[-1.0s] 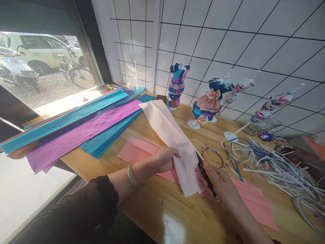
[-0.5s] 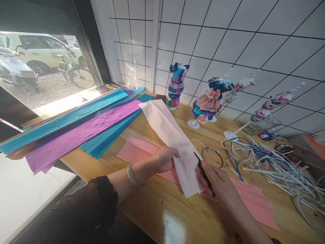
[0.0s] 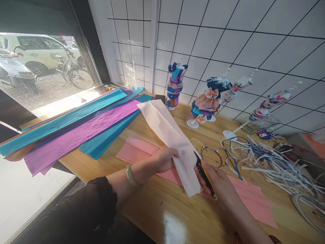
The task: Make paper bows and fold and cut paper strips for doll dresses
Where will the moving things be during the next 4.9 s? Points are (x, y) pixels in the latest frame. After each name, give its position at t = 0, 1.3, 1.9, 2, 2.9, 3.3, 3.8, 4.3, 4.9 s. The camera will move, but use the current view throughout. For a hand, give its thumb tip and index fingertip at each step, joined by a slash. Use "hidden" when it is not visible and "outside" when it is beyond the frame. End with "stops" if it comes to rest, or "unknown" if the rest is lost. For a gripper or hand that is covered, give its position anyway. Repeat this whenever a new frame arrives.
pale pink crepe paper strip: (174, 141) hidden (174, 141) (174, 141) (177, 141) (174, 142) (185, 150) stops
black and yellow thread snips: (204, 174) (202, 169) (200, 168) (201, 168) (221, 158) (214, 163) (235, 166) (212, 167) (206, 170)
right hand: (200, 160)/(198, 176) (199, 154)/(199, 176) (197, 156)/(201, 177) (197, 156)/(201, 177) (215, 161)/(216, 171) (206, 171)/(209, 172) (229, 176)/(233, 178) (215, 162)/(209, 173) (208, 163)/(200, 175)

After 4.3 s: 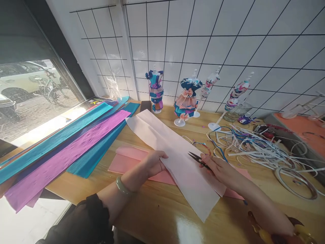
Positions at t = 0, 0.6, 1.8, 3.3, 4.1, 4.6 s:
pale pink crepe paper strip: (172, 149) (171, 148) (169, 146) stops
black and yellow thread snips: (200, 161) (195, 165) (199, 172) (204, 177) (199, 177) (198, 175)
left hand: (169, 158)/(175, 150) (173, 158)/(182, 152) (176, 150)/(176, 146) (176, 157)/(177, 147) (179, 160)/(182, 151) (179, 160)/(182, 152)
right hand: (201, 155)/(199, 167) (195, 157)/(192, 170) (193, 162)/(200, 183) (198, 168)/(199, 183) (193, 168)/(200, 187) (193, 164)/(199, 186)

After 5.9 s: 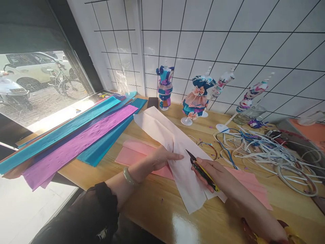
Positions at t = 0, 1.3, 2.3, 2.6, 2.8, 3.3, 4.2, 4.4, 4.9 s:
pale pink crepe paper strip: (175, 144) (175, 142) (175, 142) (174, 142) (174, 141) (174, 142) (172, 139) stops
black and yellow thread snips: (201, 170) (200, 168) (198, 166) (197, 164) (196, 164) (196, 166) (194, 159) (192, 158) (190, 157)
left hand: (185, 158)/(188, 148) (184, 153)/(186, 148) (184, 154)/(187, 149) (183, 153)/(187, 149) (183, 153)/(186, 149) (183, 153)/(186, 149) (180, 149)/(182, 147) stops
right hand: (196, 158)/(197, 175) (194, 157)/(203, 178) (193, 153)/(197, 173) (191, 152)/(195, 171) (191, 153)/(196, 172) (190, 153)/(195, 170) (188, 148)/(190, 165) (186, 147)/(186, 162) (184, 146)/(188, 162)

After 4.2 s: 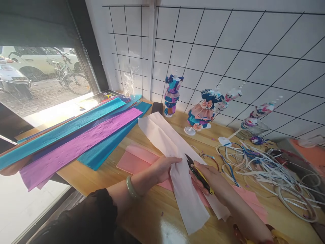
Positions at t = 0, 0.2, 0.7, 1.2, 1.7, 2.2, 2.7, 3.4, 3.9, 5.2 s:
pale pink crepe paper strip: (177, 150) (176, 149) (176, 148) (175, 148) (175, 149) (178, 155) (179, 159) (187, 174) (191, 177) (184, 170)
black and yellow thread snips: (198, 174) (196, 172) (194, 170) (194, 170) (197, 174) (218, 181) (237, 187) (282, 226) outside (219, 215)
left hand: (185, 161)/(186, 158) (184, 161)/(187, 160) (182, 161)/(186, 160) (182, 161)/(185, 160) (170, 149)/(175, 149) (170, 152)/(174, 151) (169, 157)/(175, 156) (183, 180)/(192, 187) (188, 224)/(190, 220) (176, 185)/(183, 183)

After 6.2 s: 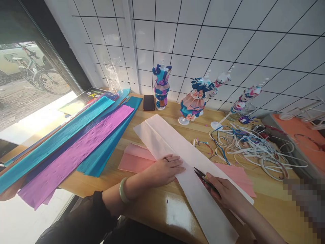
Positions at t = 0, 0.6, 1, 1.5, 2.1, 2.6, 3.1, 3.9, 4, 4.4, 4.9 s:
pale pink crepe paper strip: (181, 157) (182, 158) (183, 159) (183, 159) (180, 159) (179, 159) (176, 157) (175, 156) stops
black and yellow thread snips: (206, 180) (224, 169) (215, 161) (215, 160) (208, 189) (203, 185) (197, 180) (194, 177) (194, 177) (194, 177) (190, 172)
left hand: (179, 178)/(186, 170) (178, 176)/(184, 171) (177, 171)/(184, 166) (176, 177)/(182, 170) (172, 180)/(179, 178) (172, 177)/(176, 177) (173, 178)/(174, 178) stops
right hand: (209, 177)/(204, 191) (220, 172)/(218, 174) (213, 167)/(215, 167) (210, 166)/(213, 170) (211, 184)/(208, 200) (202, 179)/(211, 201) (195, 173)/(203, 194) (191, 174)/(196, 187) (191, 174)/(195, 187) (191, 174)/(198, 187) (188, 168)/(186, 181)

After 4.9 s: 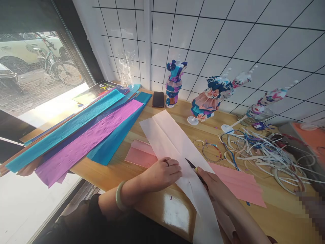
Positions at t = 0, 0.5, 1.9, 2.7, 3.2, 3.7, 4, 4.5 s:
black and yellow thread snips: (197, 172) (196, 170) (192, 165) (191, 165) (187, 159) (186, 158) (186, 158) (183, 155)
right hand: (195, 167)/(192, 180) (194, 165)/(190, 178) (190, 160)/(185, 171) (190, 160)/(189, 172) (186, 155)/(184, 167) (185, 155)/(186, 167) (185, 155)/(186, 166) (182, 151)/(186, 162)

